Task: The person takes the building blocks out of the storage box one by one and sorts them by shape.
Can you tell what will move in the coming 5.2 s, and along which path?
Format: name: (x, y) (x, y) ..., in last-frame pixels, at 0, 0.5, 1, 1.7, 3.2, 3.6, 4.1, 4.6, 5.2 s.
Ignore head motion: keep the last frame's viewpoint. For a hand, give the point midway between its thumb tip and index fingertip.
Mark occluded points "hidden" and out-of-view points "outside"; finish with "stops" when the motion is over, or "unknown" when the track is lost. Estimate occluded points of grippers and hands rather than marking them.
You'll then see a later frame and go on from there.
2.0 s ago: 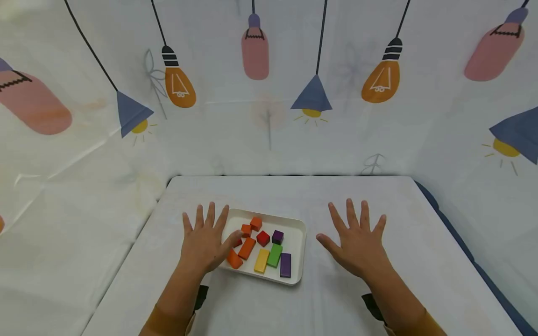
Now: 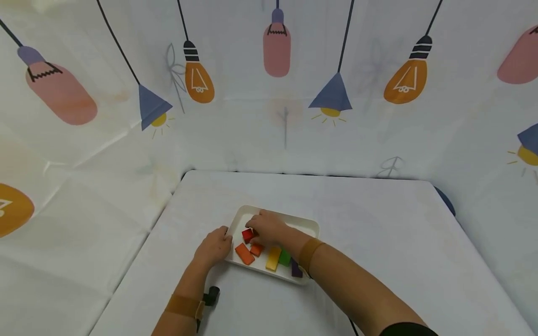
red cube: (247, 235) (247, 237) (251, 230) (277, 220) (333, 218) (339, 222) stops
right hand: (247, 238) (248, 241) (251, 234) (277, 224) (335, 222) (342, 225) (341, 227) (320, 218) (275, 221)

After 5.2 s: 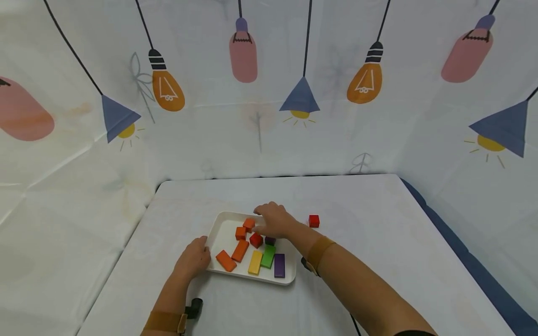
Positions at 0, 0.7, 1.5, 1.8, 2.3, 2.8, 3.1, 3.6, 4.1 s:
orange cube: (249, 224) (247, 228) (246, 229) (245, 229) (248, 226) (259, 220) (266, 217) (279, 212) (297, 208)
orange cube: (240, 232) (240, 232) (240, 232) (240, 232) (241, 229) (251, 224) stops
right hand: (253, 224) (240, 235) (237, 237) (237, 236) (240, 231) (257, 223) (266, 218) (280, 214) (299, 209)

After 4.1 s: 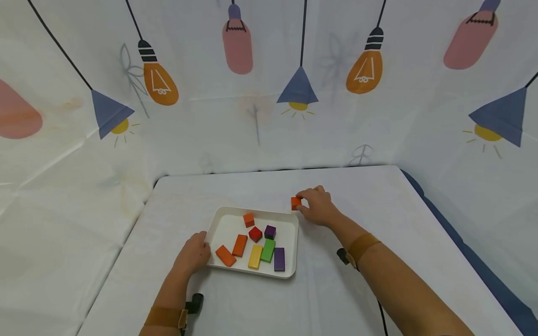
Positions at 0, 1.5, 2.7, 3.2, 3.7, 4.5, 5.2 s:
orange cube: (296, 203) (327, 214) stops
right hand: (298, 203) (331, 214) (331, 215) (298, 209) (254, 216) (245, 224) (245, 225)

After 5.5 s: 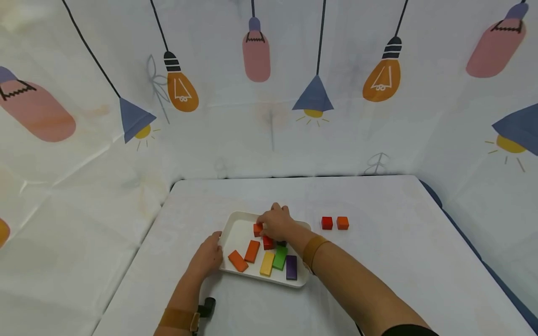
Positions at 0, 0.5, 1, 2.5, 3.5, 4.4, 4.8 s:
orange cube: (258, 230) (261, 229) (271, 224) (355, 213) (359, 221) stops
right hand: (257, 233) (260, 232) (270, 226) (358, 215) (364, 223) (351, 218) (297, 221)

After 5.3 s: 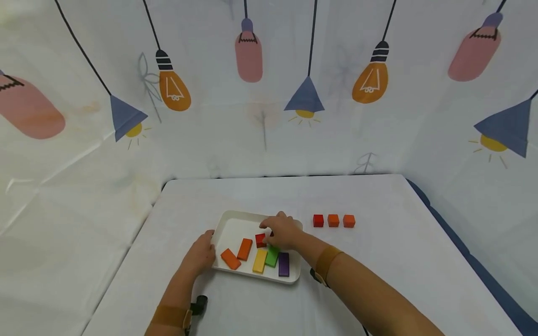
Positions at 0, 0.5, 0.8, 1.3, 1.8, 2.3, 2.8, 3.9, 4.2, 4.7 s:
red cube: (261, 240) (261, 240) (260, 240) (265, 232) (274, 221) (303, 209) (338, 207) (363, 219) stops
right hand: (261, 237) (261, 243) (260, 243) (266, 235) (276, 222) (306, 209) (342, 208) (371, 222) (371, 223) (349, 212)

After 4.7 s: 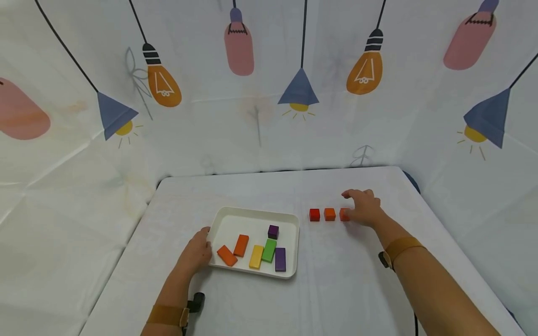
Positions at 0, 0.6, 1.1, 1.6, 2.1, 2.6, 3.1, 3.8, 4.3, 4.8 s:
purple cube: (273, 231) (273, 231) (273, 231) (273, 231) (276, 229) (287, 218) (322, 204) (369, 206) (376, 209) (374, 214)
right hand: (346, 206) (298, 218) (279, 226) (274, 235) (277, 233) (289, 220) (326, 206) (376, 208) (384, 211) (380, 215)

